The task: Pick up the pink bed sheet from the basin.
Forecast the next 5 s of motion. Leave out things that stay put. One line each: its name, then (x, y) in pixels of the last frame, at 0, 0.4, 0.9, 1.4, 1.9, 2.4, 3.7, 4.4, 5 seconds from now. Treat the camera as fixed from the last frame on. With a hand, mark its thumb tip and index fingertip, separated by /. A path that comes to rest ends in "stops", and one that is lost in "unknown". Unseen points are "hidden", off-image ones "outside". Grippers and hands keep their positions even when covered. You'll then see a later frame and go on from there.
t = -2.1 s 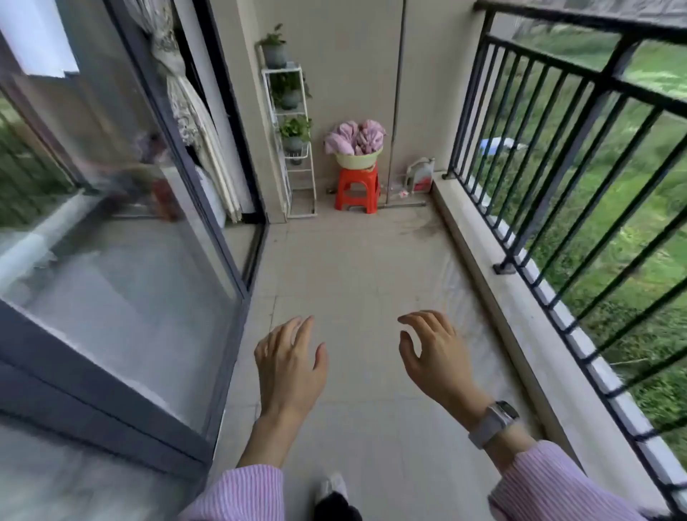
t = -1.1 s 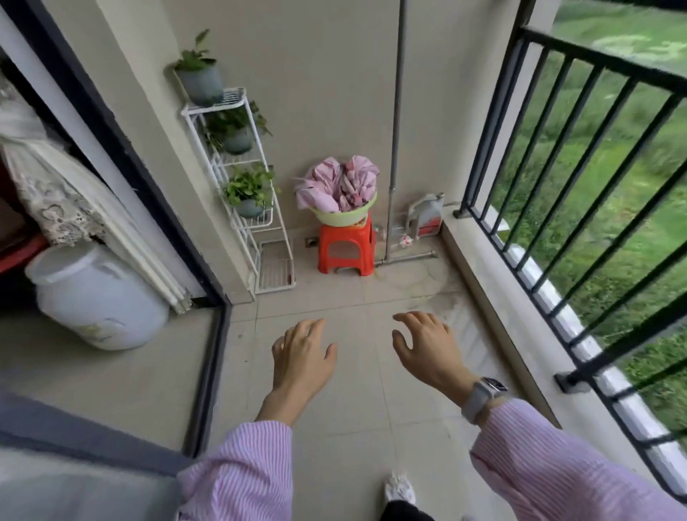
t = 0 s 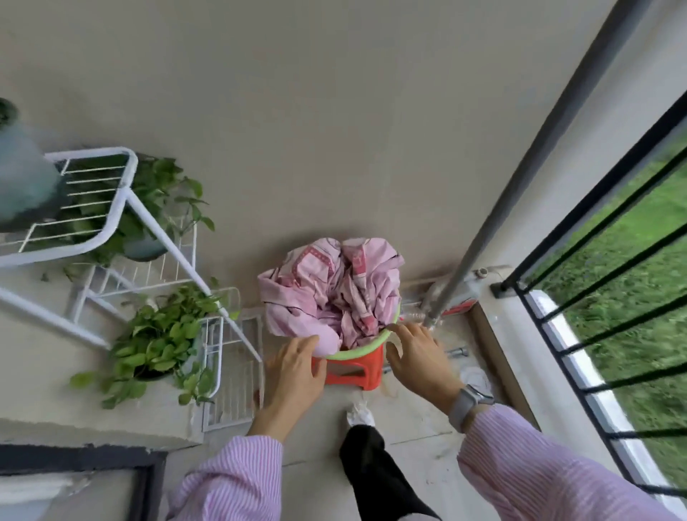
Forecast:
pink floral bed sheet: (333, 290) (333, 290) (333, 284) (330, 273) (335, 263) (337, 254) (335, 256) (331, 253) (331, 251)
left hand: (320, 361)/(313, 339) (303, 311)/(300, 300) (300, 318)/(305, 313) (298, 273)/(300, 279) (320, 271)/(321, 274) (337, 277)/(332, 280) (329, 261)/(322, 271) (333, 266)/(333, 261) (323, 194)/(312, 204)
right hand: (388, 343)/(388, 321) (356, 294)/(356, 285) (334, 317)/(334, 311) (334, 309)/(332, 303) (350, 300)/(351, 296) (336, 275)/(337, 272) (347, 267)/(347, 265) (337, 258)/(332, 257) (369, 222)/(363, 219)

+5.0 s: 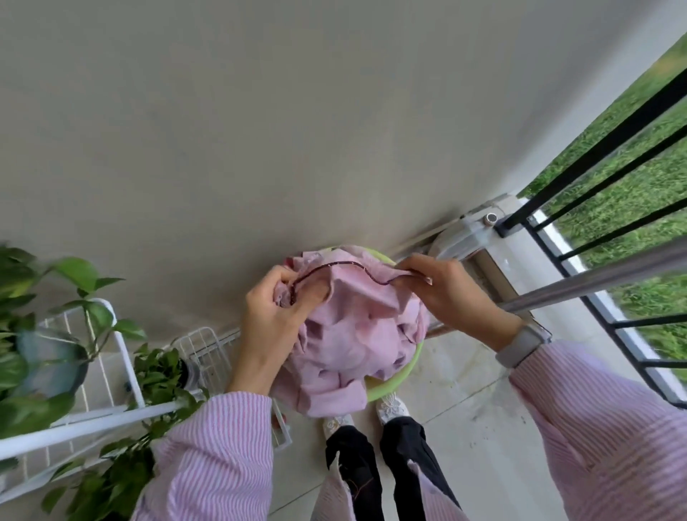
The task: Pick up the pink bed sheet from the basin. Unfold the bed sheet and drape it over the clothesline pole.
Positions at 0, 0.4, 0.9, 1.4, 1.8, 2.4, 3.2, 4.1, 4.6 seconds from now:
pink floral bed sheet: (349, 328) (372, 205) outside hidden hidden hidden hidden hidden hidden
right hand: (403, 275)/(391, 272) outside unknown

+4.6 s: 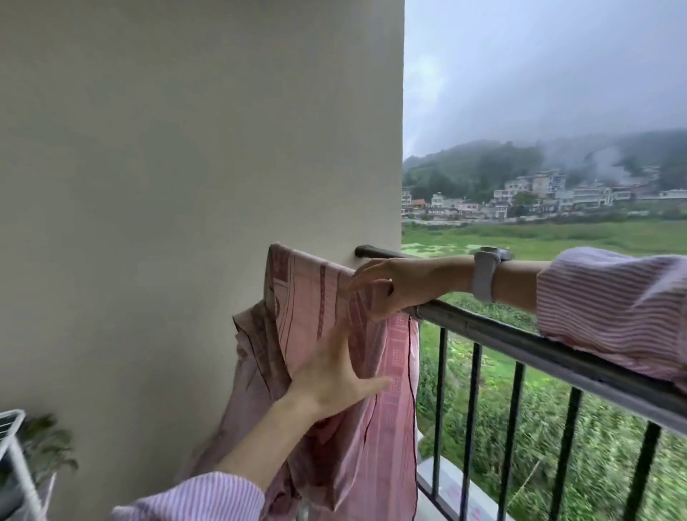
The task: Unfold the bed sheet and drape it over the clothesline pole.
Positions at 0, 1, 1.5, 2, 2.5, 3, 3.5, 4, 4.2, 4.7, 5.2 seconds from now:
pink floral bed sheet: (327, 414) (370, 408) (359, 407) (363, 381) (362, 395) (423, 343) (433, 379) (371, 387) (342, 400) (360, 403) (308, 354)
left hand: (393, 379)/(359, 327) (297, 252)/(294, 264) (351, 252)/(337, 214) (332, 196)/(331, 196) (371, 253)/(351, 239) (466, 162)/(455, 177) (597, 278)/(578, 279) (376, 272)/(382, 276) (323, 300)/(331, 299) (236, 402)/(247, 398) (254, 283)/(256, 277)
right hand: (366, 316)/(342, 291) (418, 219)/(402, 217) (378, 238)/(372, 234) (363, 215)/(373, 204) (404, 221)/(387, 207) (550, 140)/(530, 139) (658, 253)/(636, 263) (422, 278)/(404, 277) (383, 302)/(377, 303) (292, 420)/(289, 390) (276, 276)/(277, 261)

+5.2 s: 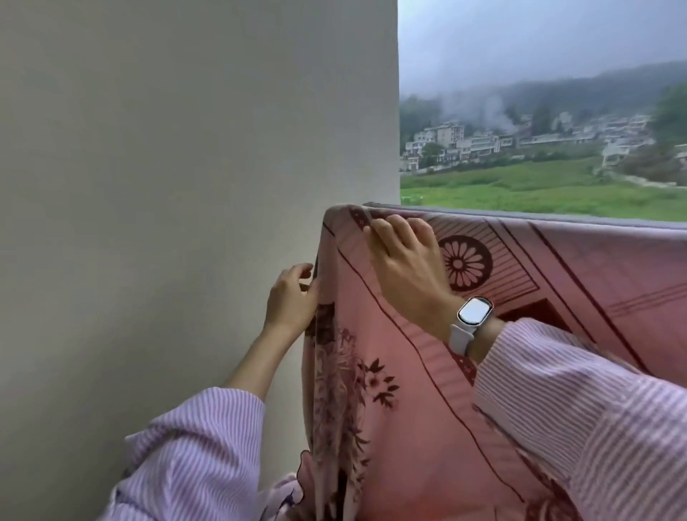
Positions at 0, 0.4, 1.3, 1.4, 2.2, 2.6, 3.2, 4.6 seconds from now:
pink floral bed sheet: (462, 376) (455, 352) outside outside outside outside outside hidden
left hand: (318, 275)/(311, 265) (312, 231)/(313, 237) outside outside outside outside outside unknown
right hand: (385, 259)/(375, 234) (384, 208)/(392, 210) unknown

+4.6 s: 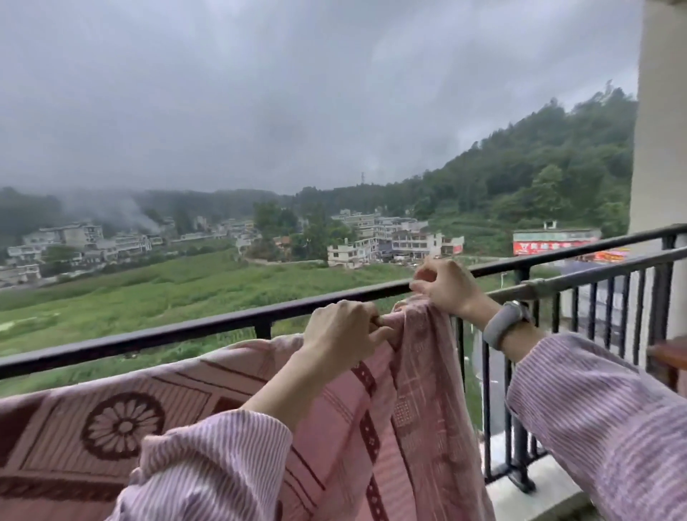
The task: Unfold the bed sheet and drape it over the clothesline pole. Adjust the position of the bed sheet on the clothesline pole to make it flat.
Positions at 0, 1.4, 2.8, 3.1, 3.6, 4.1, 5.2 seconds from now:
pink floral bed sheet: (333, 430) (522, 356) outside outside outside outside outside
left hand: (393, 324)/(373, 317) (540, 246)/(536, 254) unknown
right hand: (411, 282)/(414, 280) (604, 240)/(602, 243) outside outside outside unknown

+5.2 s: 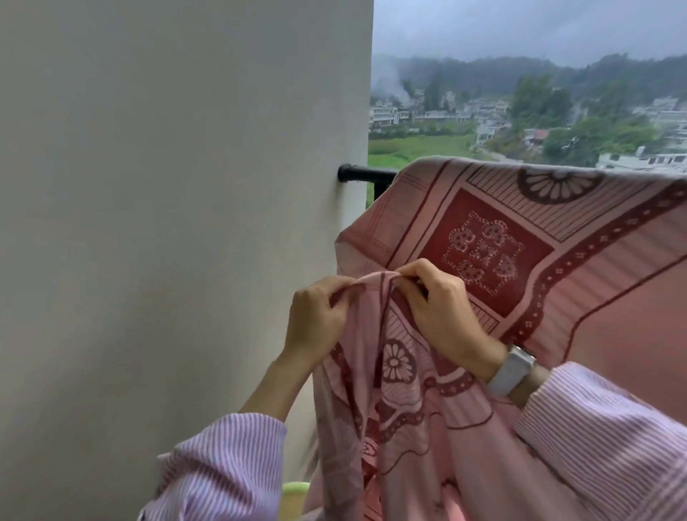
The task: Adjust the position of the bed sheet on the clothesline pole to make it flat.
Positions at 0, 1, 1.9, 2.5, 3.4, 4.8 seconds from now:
pink floral bed sheet: (483, 338) (564, 150) (542, 254) (559, 305) (538, 312) outside
left hand: (357, 284)/(359, 280) outside (503, 138)/(500, 136) (339, 182)/(348, 156) (418, 183)/(412, 151) outside
right hand: (395, 277)/(393, 274) outside (523, 124)/(511, 125) (541, 183)/(544, 174) (483, 169)/(484, 161) outside

